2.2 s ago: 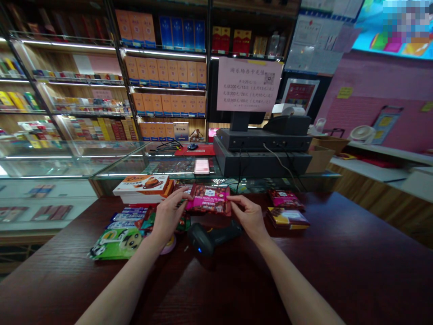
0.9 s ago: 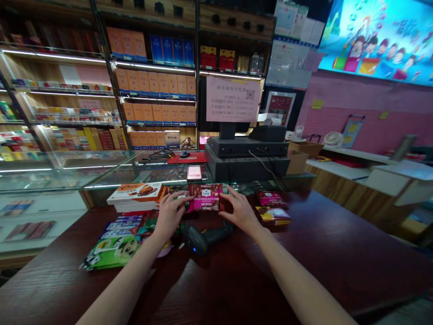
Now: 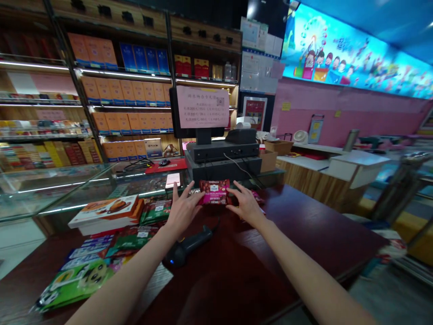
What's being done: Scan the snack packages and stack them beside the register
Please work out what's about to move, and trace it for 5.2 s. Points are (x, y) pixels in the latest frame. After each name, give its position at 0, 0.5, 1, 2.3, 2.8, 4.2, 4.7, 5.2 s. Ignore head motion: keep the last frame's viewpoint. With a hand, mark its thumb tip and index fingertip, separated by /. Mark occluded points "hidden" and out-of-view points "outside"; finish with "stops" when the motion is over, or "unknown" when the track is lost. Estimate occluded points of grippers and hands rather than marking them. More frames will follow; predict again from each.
pink and brown snack package: (214, 192) (236, 187) (245, 189) (249, 193) stops
left hand: (200, 205)/(207, 193) (225, 199)/(230, 188) (238, 199)/(242, 191) (239, 201)/(243, 198) (238, 200)/(241, 196) (207, 202)/(213, 196) (181, 208)/(188, 201) (157, 215)/(165, 206)
right hand: (229, 205)/(228, 190) (249, 199)/(246, 186) (260, 199)/(254, 188) (262, 201)/(254, 191) (261, 201)/(254, 192) (245, 204)/(236, 192) (225, 210)/(216, 197) (203, 218)/(195, 204)

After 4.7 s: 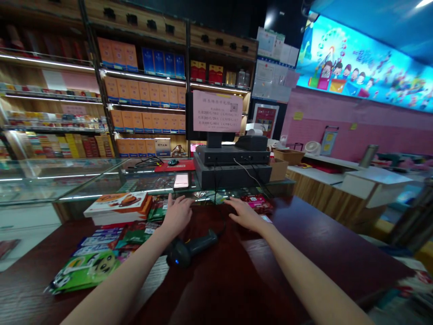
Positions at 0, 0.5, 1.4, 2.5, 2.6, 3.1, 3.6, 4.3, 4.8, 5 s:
green and brown snack package: (159, 209) (159, 209) (159, 209) (176, 211) (176, 212) (178, 207) (179, 203) (181, 204) (180, 210) (179, 210)
left hand: (189, 208)/(196, 203) (165, 213)/(173, 205) (161, 219)/(164, 211) (171, 222)/(168, 212) (171, 222)/(168, 214) (163, 220)/(169, 207) (163, 217)/(168, 204) (165, 218)/(170, 207) (164, 214)/(164, 213) (164, 213)/(163, 213)
right hand: (231, 216)/(224, 201) (209, 221)/(202, 206) (183, 223)/(178, 210) (192, 226)/(185, 215) (193, 226)/(185, 214) (195, 223)/(188, 210) (198, 216)/(191, 207) (200, 213)/(193, 207) (196, 209)/(196, 211) (196, 208)/(197, 209)

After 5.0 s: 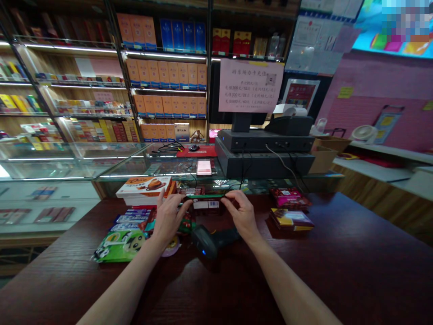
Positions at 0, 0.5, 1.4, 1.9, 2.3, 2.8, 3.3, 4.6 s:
green and brown snack package: (206, 200) (210, 203) (205, 207) (204, 207) (200, 203) (184, 195) stops
black handheld barcode scanner: (212, 241) (212, 241) (212, 241) (212, 241) (212, 241) (212, 241) (211, 240) (213, 212)
left hand: (189, 201)/(188, 200) (198, 206)/(191, 185) (192, 215)/(196, 186) (190, 214)/(197, 189) (185, 211)/(193, 186) (172, 205)/(177, 181) stops
right hand: (224, 199)/(224, 200) (228, 193)/(230, 198) (221, 198)/(223, 201) (221, 197)/(223, 201) (222, 197)/(221, 193) (222, 228)/(215, 209) (225, 255)/(211, 226) (222, 227)/(217, 208)

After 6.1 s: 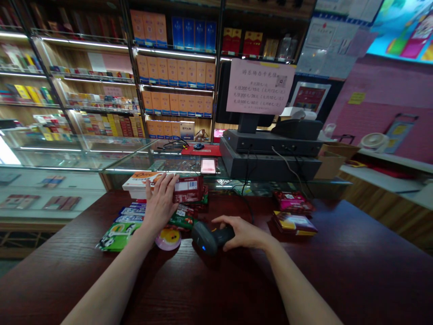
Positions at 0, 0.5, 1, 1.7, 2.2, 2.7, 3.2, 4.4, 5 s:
green and brown snack package: (185, 190) (186, 188) (190, 190) (204, 199) (209, 204) (209, 203) (212, 201) stops
left hand: (175, 200)/(179, 176) (174, 199)/(178, 176) (178, 200)/(182, 177) (189, 207)/(198, 184) (192, 210)/(203, 187) (193, 209)/(202, 185) (193, 201)/(200, 186) (189, 200)/(192, 201) (193, 202)/(195, 204)
right hand: (224, 252)/(212, 224) (224, 254)/(212, 226) (222, 224)/(217, 217) (225, 205)/(224, 197) (223, 208)/(225, 210) (223, 207)/(226, 210) (226, 203)/(229, 207) (223, 213)/(225, 192) (226, 214)/(226, 195)

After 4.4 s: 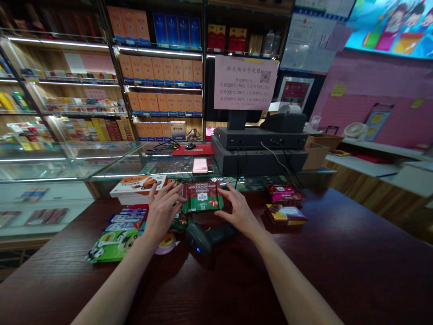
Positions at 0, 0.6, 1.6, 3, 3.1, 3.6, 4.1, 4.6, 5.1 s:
green and brown snack package: (202, 197) (204, 198) (261, 190) (287, 191) stops
left hand: (180, 201)/(184, 202) (185, 204)/(187, 205) (243, 191)/(245, 192) (270, 189)/(273, 192) (270, 189)/(273, 192) (270, 190)/(273, 192) (268, 192)/(273, 192) (267, 193)/(272, 192) (263, 194)/(267, 194)
right hand: (216, 211)/(217, 190) (219, 212)/(218, 194) (272, 205)/(269, 188) (298, 202)/(292, 187) stops

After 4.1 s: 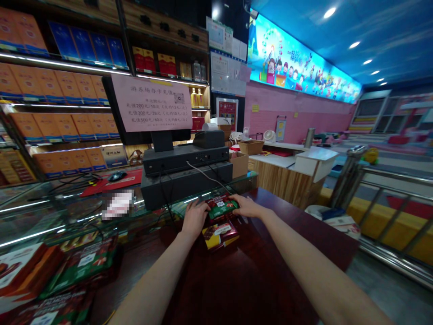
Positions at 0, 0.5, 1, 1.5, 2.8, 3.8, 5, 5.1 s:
green and brown snack package: (85, 262) (85, 262) (85, 262) (85, 262) (85, 262) (85, 262) (101, 264) (102, 263)
left hand: (205, 213)/(210, 212) (204, 216)/(208, 212) (196, 221)/(201, 218) (174, 231)/(178, 231) (66, 286)/(76, 276) (65, 292)/(72, 282) (85, 280)/(85, 274) (85, 279)/(86, 270)
right hand: (234, 214)/(227, 199) (234, 214)/(227, 198) (232, 219)/(224, 202) (214, 230)/(208, 211) (136, 277)/(124, 255) (108, 286)/(101, 263) (126, 283)/(118, 262) (126, 284)/(119, 262)

